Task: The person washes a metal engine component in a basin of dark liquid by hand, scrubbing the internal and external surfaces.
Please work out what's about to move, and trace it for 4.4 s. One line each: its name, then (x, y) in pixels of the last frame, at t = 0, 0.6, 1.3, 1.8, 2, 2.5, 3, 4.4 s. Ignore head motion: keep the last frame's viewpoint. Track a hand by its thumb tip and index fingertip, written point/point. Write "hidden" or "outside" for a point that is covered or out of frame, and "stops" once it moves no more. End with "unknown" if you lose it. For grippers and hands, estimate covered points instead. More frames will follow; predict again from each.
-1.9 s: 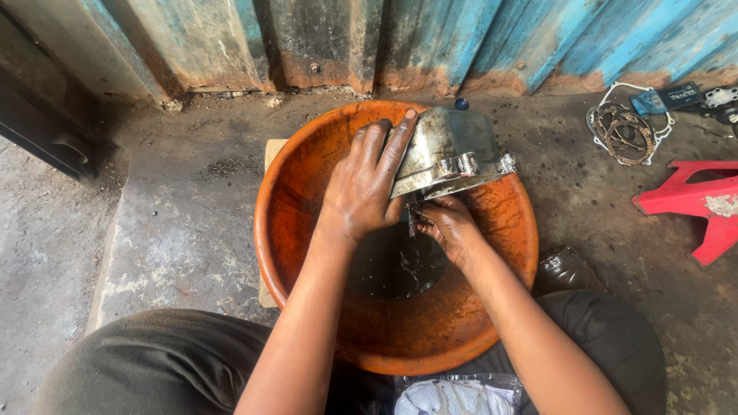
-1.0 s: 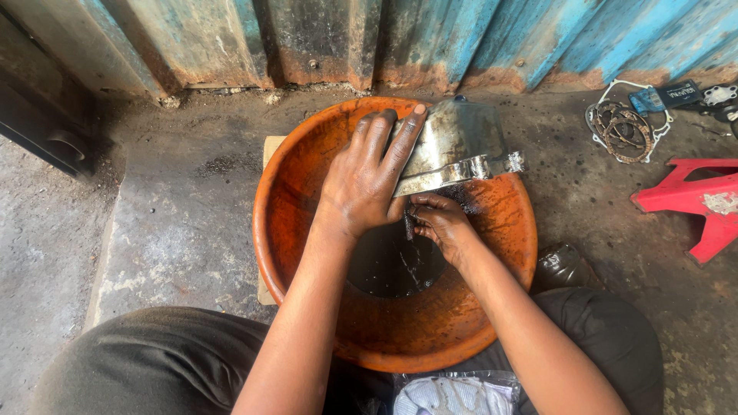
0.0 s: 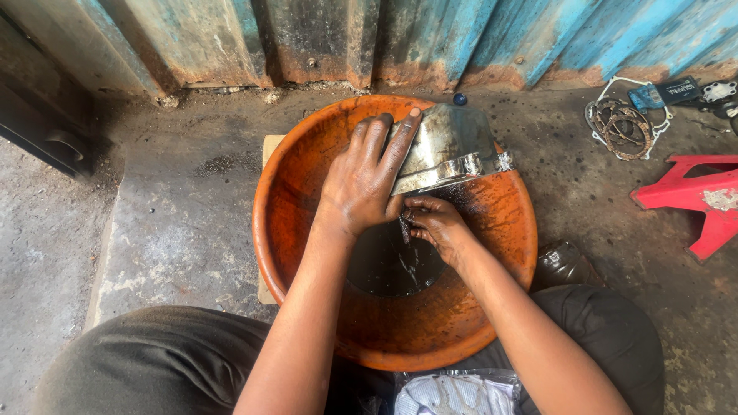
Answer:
metal engine cover: (447, 150) (441, 151) (432, 137) (427, 145) (410, 153) (390, 186) (402, 182) (405, 184)
small dark scrubbing tool: (405, 228) (406, 227) (408, 224) (413, 224) (420, 223) (435, 188) (384, 243) hidden
left hand: (401, 189)/(412, 110) (396, 192)/(410, 114) (383, 188)/(367, 111) (385, 195)/(370, 127) (371, 181)/(348, 117) (369, 182)/(359, 136) (384, 197)/(386, 142) (383, 198)/(382, 143)
right hand: (408, 214)/(404, 205) (408, 213)/(406, 206) (412, 213)/(410, 205) (414, 212)/(414, 205) (425, 209)/(416, 198) (439, 199)/(439, 184) (394, 252)/(383, 241) (384, 250)/(381, 242)

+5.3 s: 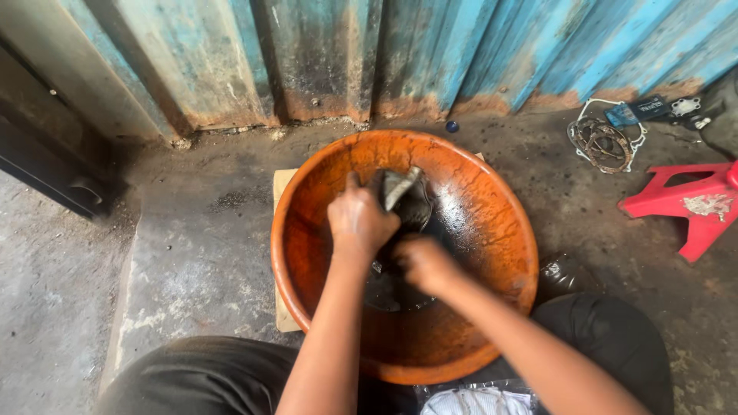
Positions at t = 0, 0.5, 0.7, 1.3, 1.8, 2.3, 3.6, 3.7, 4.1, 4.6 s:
metal engine cover: (404, 205) (414, 193) (443, 174) (455, 178) (465, 175) (466, 176) (443, 166) (443, 165) (431, 163) (414, 158)
small dark scrubbing tool: hidden (450, 232) (431, 239) (421, 241) (422, 247) (422, 247) (426, 238) (427, 237) (434, 230) (443, 257)
left hand: (383, 212)/(379, 169) (382, 208)/(376, 144) (396, 206)/(387, 136) (413, 213)/(422, 145) (418, 215)/(434, 146) (425, 217)/(442, 150) (404, 209)/(417, 138) (403, 206)/(416, 136) (394, 203)/(406, 135) (377, 198)/(382, 129)
right hand: (407, 268)/(395, 253) (451, 225)/(444, 224) (430, 228)/(424, 228) (424, 229)/(418, 226) (420, 232)/(417, 228) (423, 231)/(418, 227) (425, 234)/(418, 235) (427, 236)/(418, 235) (437, 230)/(425, 223) (459, 246)/(443, 240)

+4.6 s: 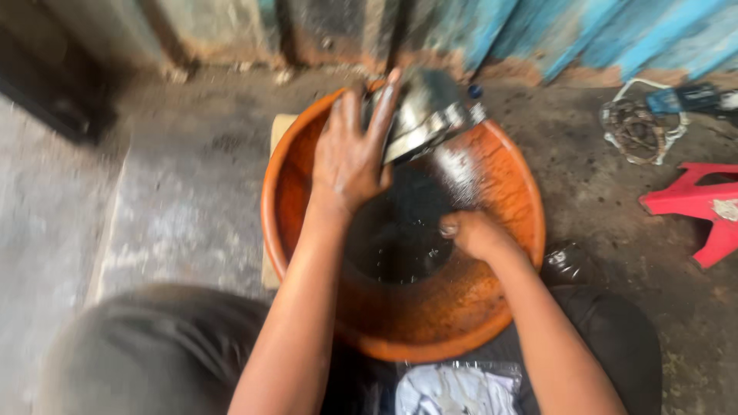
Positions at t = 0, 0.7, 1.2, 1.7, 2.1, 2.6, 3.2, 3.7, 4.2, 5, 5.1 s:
metal engine cover: (427, 113) (420, 128) (415, 126) (422, 127) (422, 131) (417, 154) (412, 166) (412, 184) (413, 184) (421, 182) (421, 184)
small dark scrubbing tool: (447, 228) (451, 191) (460, 184) (470, 177) (459, 192) (461, 198) (458, 189) hidden hidden hidden hidden
left hand: (380, 157)/(392, 72) (374, 158)/(390, 84) (370, 160)/(389, 87) (373, 161)/(390, 86) (378, 164)/(395, 92) (380, 169)/(389, 98) (379, 164)/(372, 107) (395, 175)/(390, 128) (391, 178)/(385, 136) (399, 184)/(393, 133) (397, 185)/(394, 135)
right hand: (467, 219)/(450, 210) (449, 192)/(442, 197) (471, 211)/(456, 191) (476, 191)/(462, 178) (469, 199)/(453, 184) (470, 203)/(453, 191) (454, 196)/(447, 175) (441, 215)/(428, 207) (409, 228)/(407, 220) (428, 239)/(434, 241) (423, 246)/(430, 248)

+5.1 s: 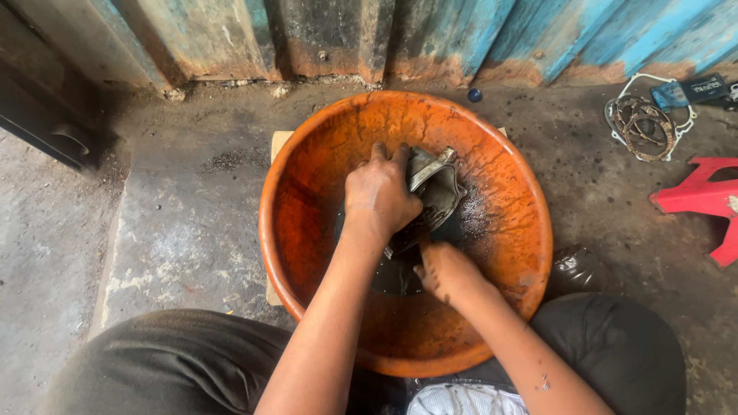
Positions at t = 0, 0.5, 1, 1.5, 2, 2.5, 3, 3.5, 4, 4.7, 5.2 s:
right hand: (433, 254)/(440, 256) (442, 226)/(436, 218) (425, 243)/(412, 236) (428, 243)/(426, 239) (433, 242)/(424, 240) (429, 232)/(420, 233) (440, 225)/(422, 214) (422, 246)/(418, 253) (427, 233)/(424, 233) (415, 231)/(415, 235) (421, 230)/(417, 227)

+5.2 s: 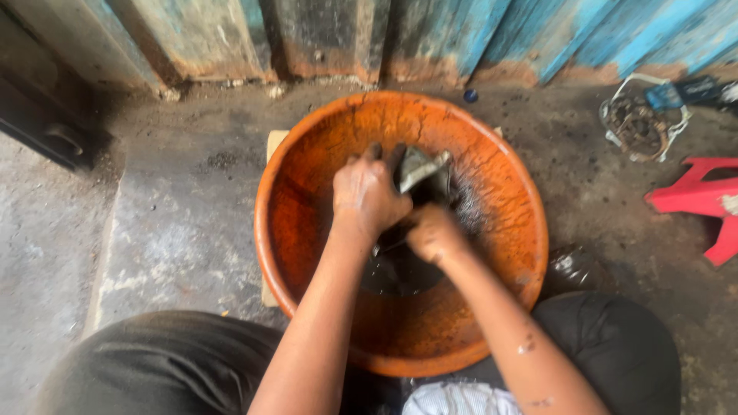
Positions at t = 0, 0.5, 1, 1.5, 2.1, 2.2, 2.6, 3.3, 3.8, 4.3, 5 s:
left hand: (396, 193)/(400, 145) (400, 194)/(402, 145) (398, 194)/(403, 147) (402, 195)/(402, 148) (399, 195)/(401, 147) (398, 194)/(399, 145) (398, 195)/(400, 147) (392, 189)/(394, 143) (387, 189)/(386, 141) stops
right hand: (414, 234)/(410, 231) (430, 235)/(431, 243) (405, 250)/(400, 247) (422, 244)/(418, 238) (422, 252)/(419, 245) (416, 249)/(410, 239) (415, 251)/(411, 243) (417, 246)/(405, 236) (409, 252)/(398, 235) (419, 233)/(413, 228) (406, 252)/(400, 244)

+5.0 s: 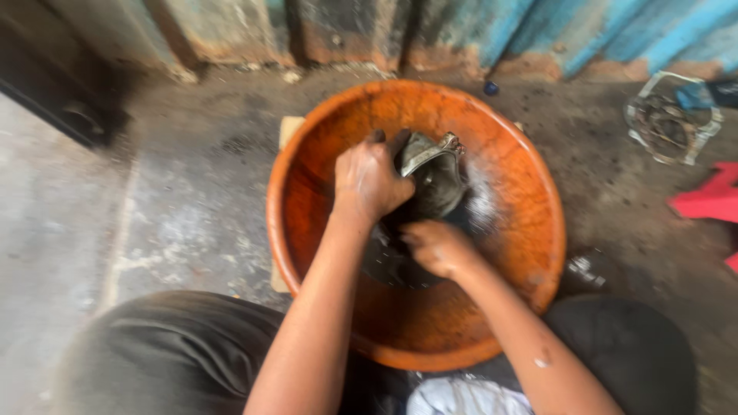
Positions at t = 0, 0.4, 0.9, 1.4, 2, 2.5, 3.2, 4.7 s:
left hand: (401, 175)/(407, 130) (399, 176)/(403, 132) (405, 175)/(407, 131) (410, 187)/(413, 135) (414, 185)/(421, 135) (412, 184)/(420, 135) (416, 184)/(413, 143) (416, 181)/(421, 141)
right hand: (422, 244)/(415, 235) (440, 232)/(441, 227) (439, 248)/(443, 253) (431, 228)/(432, 231) (422, 233)/(420, 230) (430, 259)/(430, 262) (480, 238)/(465, 222) (462, 230)/(468, 226)

